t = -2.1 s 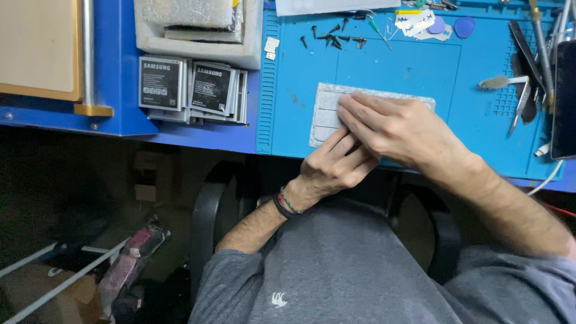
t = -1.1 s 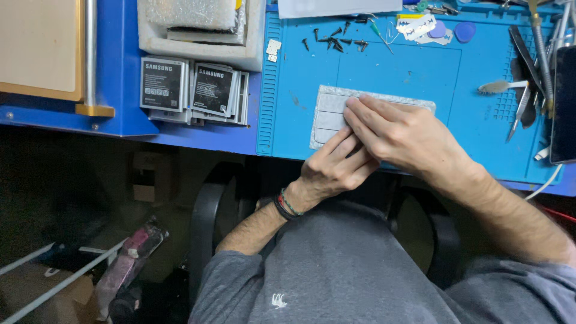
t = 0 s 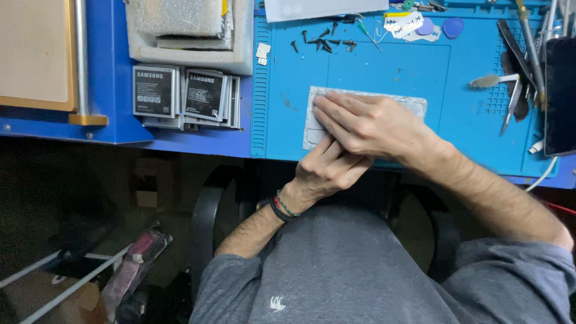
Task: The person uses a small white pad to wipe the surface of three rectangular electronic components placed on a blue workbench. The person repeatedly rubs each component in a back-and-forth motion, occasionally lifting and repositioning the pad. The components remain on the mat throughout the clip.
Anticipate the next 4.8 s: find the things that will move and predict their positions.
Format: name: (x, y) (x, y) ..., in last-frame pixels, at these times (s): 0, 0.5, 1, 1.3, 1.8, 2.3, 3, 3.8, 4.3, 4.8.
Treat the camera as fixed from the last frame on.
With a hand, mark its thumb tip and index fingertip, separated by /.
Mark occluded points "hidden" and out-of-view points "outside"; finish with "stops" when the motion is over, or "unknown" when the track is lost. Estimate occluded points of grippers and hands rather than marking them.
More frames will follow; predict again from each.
white-taped panel on bubble wrap: (364, 123) (364, 123) (364, 123) (364, 123) (364, 123) (364, 123) (362, 126) (397, 77) (389, 89) (391, 100)
small thin round pad-like disc: hidden hidden hidden (401, 96) (403, 107) (456, 93) (458, 96) (499, 93) (480, 93) (476, 95)
left hand: (371, 154)/(370, 152) (374, 152)/(371, 153) (375, 153)/(372, 151) (384, 175)/(380, 141) (385, 116)/(382, 117) (285, 65)/(321, 26) (379, 142)/(365, 93) (404, 73)/(397, 49) (375, 111)/(368, 73) (315, 163)/(313, 139)
right hand: (324, 120)/(318, 113) (336, 124)/(329, 118) (333, 115)/(326, 109) (405, 95)/(405, 89) (408, 110)/(415, 102) (464, 92)/(471, 89) (469, 94)/(472, 90) (514, 95)/(517, 92) (495, 92)/(498, 89) (492, 94)/(493, 88)

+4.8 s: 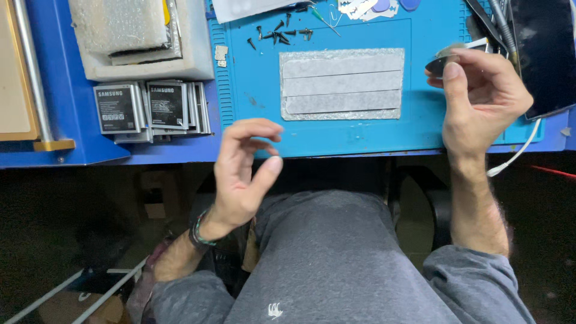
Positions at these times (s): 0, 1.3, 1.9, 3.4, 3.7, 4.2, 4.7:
small thin round pad-like disc: (439, 65) (410, 75) (394, 86) (385, 78) (385, 83) (384, 83) (386, 78)
left hand: (276, 159)/(270, 134) (349, 119)/(346, 56) (359, 119)/(376, 97) (361, 122)/(375, 104) stops
right hand: (454, 61)/(455, 55) (411, 73)/(415, 68) (406, 94)/(399, 91) (397, 91)/(385, 83) (392, 94)/(381, 85) (396, 91)/(383, 85) (396, 81)/(384, 80)

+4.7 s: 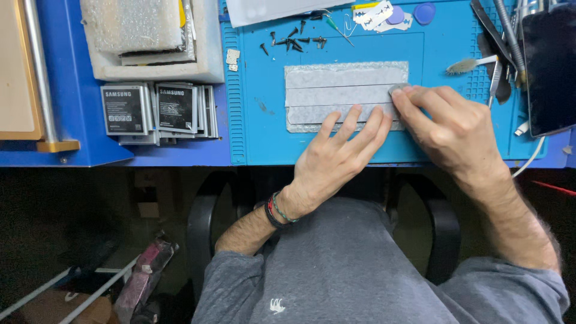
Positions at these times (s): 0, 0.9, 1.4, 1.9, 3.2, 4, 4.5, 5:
small thin round pad-like disc: (399, 91) (401, 103) (394, 100) (385, 96) (397, 104) (392, 103) (385, 92) (385, 90)
right hand: (408, 95)/(397, 93) (420, 118)/(400, 109) (415, 115)/(393, 108) (402, 113)/(385, 103) (422, 119)/(395, 111) (418, 122)/(395, 112) (407, 108)/(386, 99) (405, 105)/(387, 99)

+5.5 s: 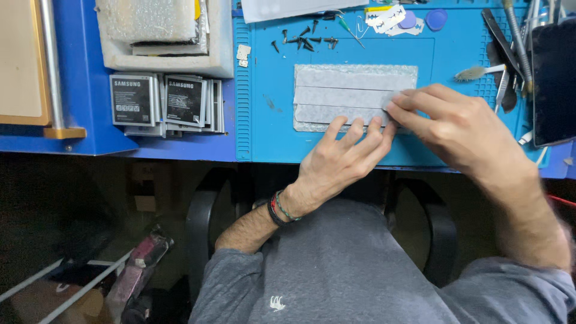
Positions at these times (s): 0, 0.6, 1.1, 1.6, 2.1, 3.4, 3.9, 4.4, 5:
small thin round pad-like disc: (392, 102) (382, 96) (390, 105) (394, 105) (379, 98) (391, 101) (390, 105) (383, 104) (379, 105)
right hand: (416, 118)/(393, 108) (401, 113)/(383, 103) (413, 124)/(390, 111) (421, 122)/(396, 110) (398, 118)/(380, 104) (416, 115)/(393, 108) (415, 122)/(392, 113) (401, 122)/(384, 112) (400, 124)/(382, 113)

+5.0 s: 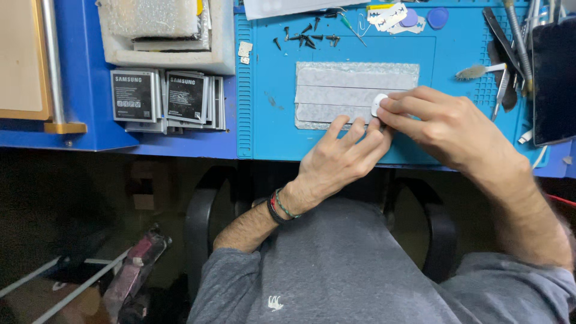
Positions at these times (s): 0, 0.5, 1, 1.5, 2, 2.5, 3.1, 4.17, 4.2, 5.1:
small thin round pad-like disc: (380, 104) (373, 104) (384, 112) (390, 108) (376, 106) (359, 103) (362, 102) (367, 94) (363, 92) (352, 93)
right hand: (401, 123)/(383, 112) (392, 126)/(373, 112) (406, 125)/(384, 114) (416, 124)/(393, 114) (396, 125)/(378, 114) (375, 121)/(360, 107) (380, 124)/(362, 109) (389, 112)/(369, 101) (382, 109)/(364, 98) (374, 110)/(353, 99)

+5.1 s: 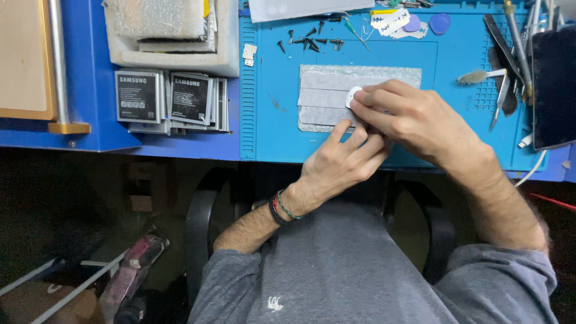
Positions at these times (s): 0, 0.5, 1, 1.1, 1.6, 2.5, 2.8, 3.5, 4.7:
small thin round pad-like disc: (355, 97) (360, 104) (364, 102) (356, 103) (373, 111) (366, 110) (358, 104) (342, 97) (340, 102)
right hand: (376, 114)/(356, 103) (378, 124)/(359, 110) (380, 125)/(362, 111) (377, 120)/(357, 108) (393, 131)/(374, 117) (383, 129)/(367, 117) (377, 124)/(358, 109) (363, 116)/(340, 104) (359, 120)/(339, 108)

